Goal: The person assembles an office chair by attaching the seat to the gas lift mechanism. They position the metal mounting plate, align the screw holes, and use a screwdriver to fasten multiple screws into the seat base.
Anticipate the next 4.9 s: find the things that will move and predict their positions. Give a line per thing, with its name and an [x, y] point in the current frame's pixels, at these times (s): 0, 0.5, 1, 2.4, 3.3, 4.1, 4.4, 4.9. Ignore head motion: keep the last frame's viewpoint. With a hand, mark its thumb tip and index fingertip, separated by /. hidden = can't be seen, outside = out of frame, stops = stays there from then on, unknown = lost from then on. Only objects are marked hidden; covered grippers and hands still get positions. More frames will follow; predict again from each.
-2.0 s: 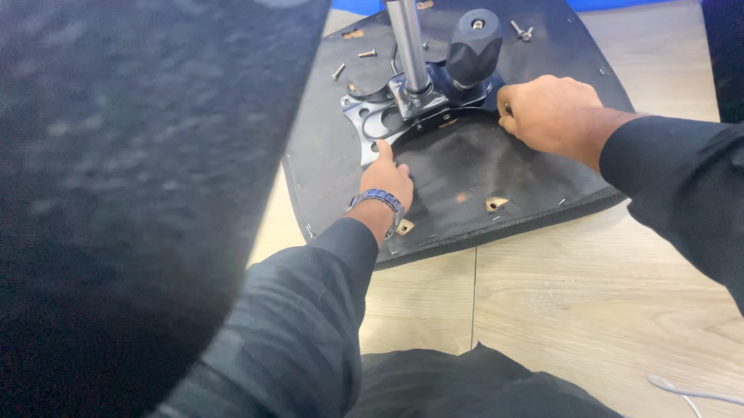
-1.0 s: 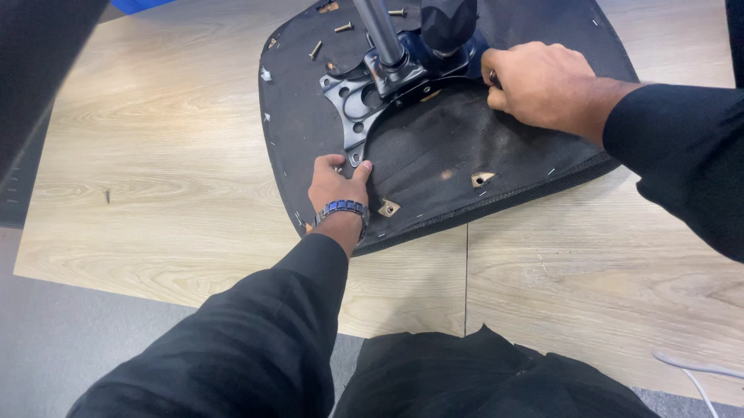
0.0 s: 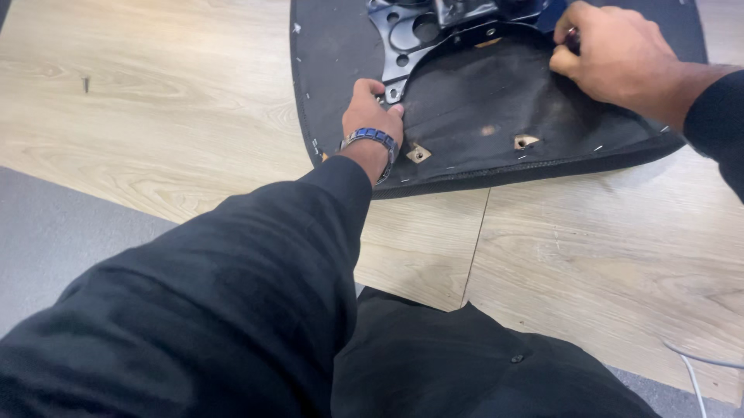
metal mounting plate with gas lift: [465, 19] [457, 12] [467, 15] outside outside [499, 9] stops
red and black screwdriver: [573, 41] [622, 81] [562, 44] hidden [630, 100] outside outside [710, 235]
left hand: [398, 108]/[380, 93] [396, 112]/[378, 96] [403, 108]/[381, 96] [401, 96]/[383, 103] [407, 98]/[380, 102] [468, 159]/[429, 128] [447, 156]/[418, 137] [423, 165]/[397, 146]
right hand: [556, 57]/[565, 35] [553, 54]/[561, 35] [554, 59]/[559, 40] [554, 42]/[563, 34] [566, 43]/[578, 27] [644, 84]/[692, 111] [640, 110]/[686, 143] [621, 142]/[679, 164]

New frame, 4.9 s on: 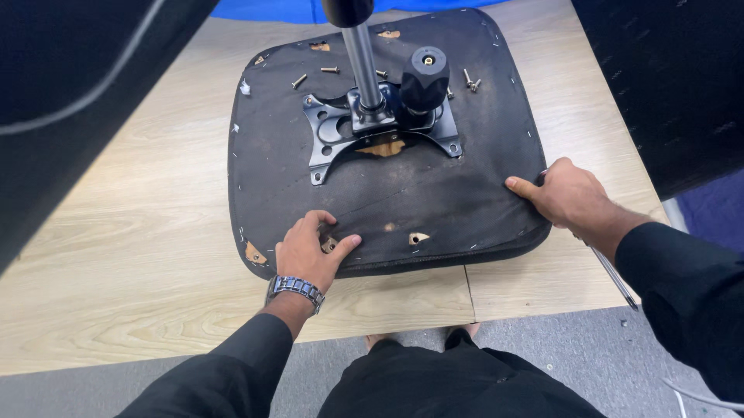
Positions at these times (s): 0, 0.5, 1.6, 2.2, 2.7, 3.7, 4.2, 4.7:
black chair seat cushion: [387, 149] [384, 151] [383, 176] stops
metal mounting plate with gas lift: [379, 122] [379, 122] [377, 133] [372, 137] [375, 142] stops
red and black screwdriver: [591, 244] [584, 263] [518, 176] [498, 160] [493, 153] [493, 155] stops
left hand: [358, 237]/[331, 223] [348, 239]/[325, 225] [321, 195]/[302, 182] stops
right hand: [508, 184]/[554, 191] [506, 198]/[554, 202] [457, 149]/[456, 128] [435, 134]/[439, 104] [429, 130]/[429, 95] [430, 134]/[434, 100] stops

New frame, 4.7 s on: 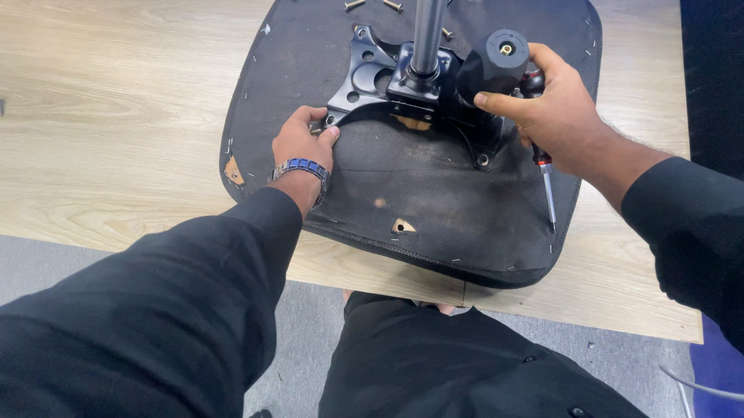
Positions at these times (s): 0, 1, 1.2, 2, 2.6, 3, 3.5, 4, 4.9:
red and black screwdriver: [541, 151] [530, 181] [531, 184] [546, 166] [547, 160] [549, 160] [551, 168] [559, 206] [537, 250]
metal screw: [315, 128] [315, 128] [314, 130] [315, 129] [316, 132] [318, 133] [318, 136] [337, 168] [458, 182]
left hand: [334, 130]/[323, 115] [341, 127]/[322, 111] [340, 125]/[322, 110] [332, 126]/[319, 108] [333, 129]/[323, 112] [334, 129]/[323, 111] [335, 133]/[321, 113] [345, 164]/[348, 159] [478, 179]/[481, 182]
right hand: [480, 106]/[502, 60] [473, 132]/[487, 86] [479, 134]/[491, 89] [480, 123]/[516, 60] [474, 115]/[487, 79] [476, 114]/[489, 81] [484, 120]/[502, 87] [511, 157]/[520, 122] [479, 190]/[475, 176]

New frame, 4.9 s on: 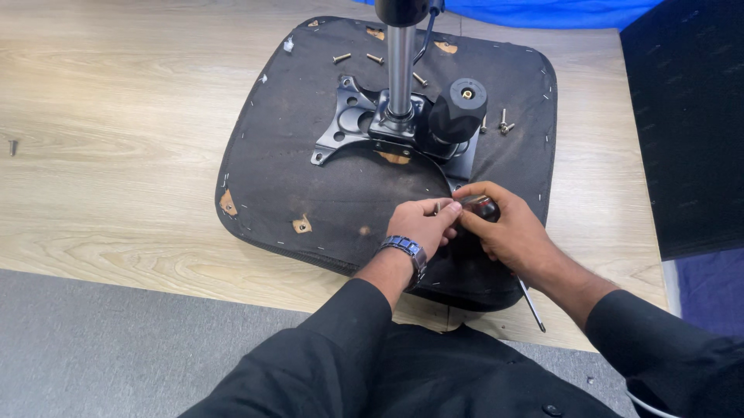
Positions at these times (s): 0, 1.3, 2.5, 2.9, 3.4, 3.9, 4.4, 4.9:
red and black screwdriver: [511, 265] [513, 258] [520, 245] [520, 242] [530, 166] [525, 140] [522, 137] [501, 138]
metal screw: [439, 208] [459, 192] [460, 185] stops
left hand: [457, 204]/[460, 207] [459, 199]/[451, 194] [437, 193]/[438, 173] [461, 195]/[456, 182] stops
right hand: [456, 213]/[454, 202] [469, 197]/[465, 192] [463, 185]/[466, 185] [472, 184]/[475, 177] [567, 119]/[561, 126] [543, 110]/[553, 98] [536, 112]/[548, 96] [493, 126]/[505, 98]

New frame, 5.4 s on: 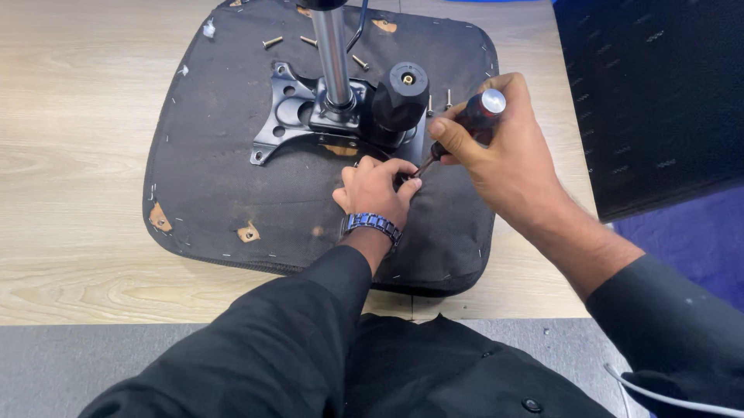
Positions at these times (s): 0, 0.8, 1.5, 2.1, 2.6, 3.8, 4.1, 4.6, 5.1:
red and black screwdriver: [453, 135] [436, 145] [450, 144] [441, 145] [432, 146] [452, 150] [448, 149] [447, 146] [440, 147]
right hand: [438, 127]/[469, 101] [424, 152]/[442, 127] [440, 147]/[452, 118] [424, 155]/[435, 123] [416, 161]/[426, 133] [420, 157]/[446, 131] [418, 163]/[430, 143] [420, 157]/[437, 133] [416, 165]/[434, 141]

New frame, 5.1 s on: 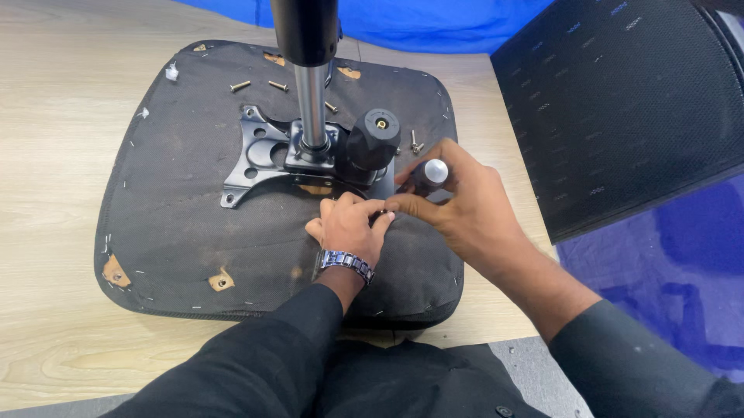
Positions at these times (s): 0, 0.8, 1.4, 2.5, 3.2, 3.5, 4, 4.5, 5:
red and black screwdriver: [416, 186] [420, 191] [416, 190] [423, 195] [425, 182] [416, 182] [428, 181] [431, 189] [427, 203]
right hand: [395, 203]/[410, 180] [401, 202]/[408, 180] [403, 207]/[407, 185] [392, 209]/[417, 186] [395, 199]/[423, 177] [405, 209]/[408, 174] [412, 197]/[418, 158] [411, 205]/[417, 182] [413, 218]/[424, 193]

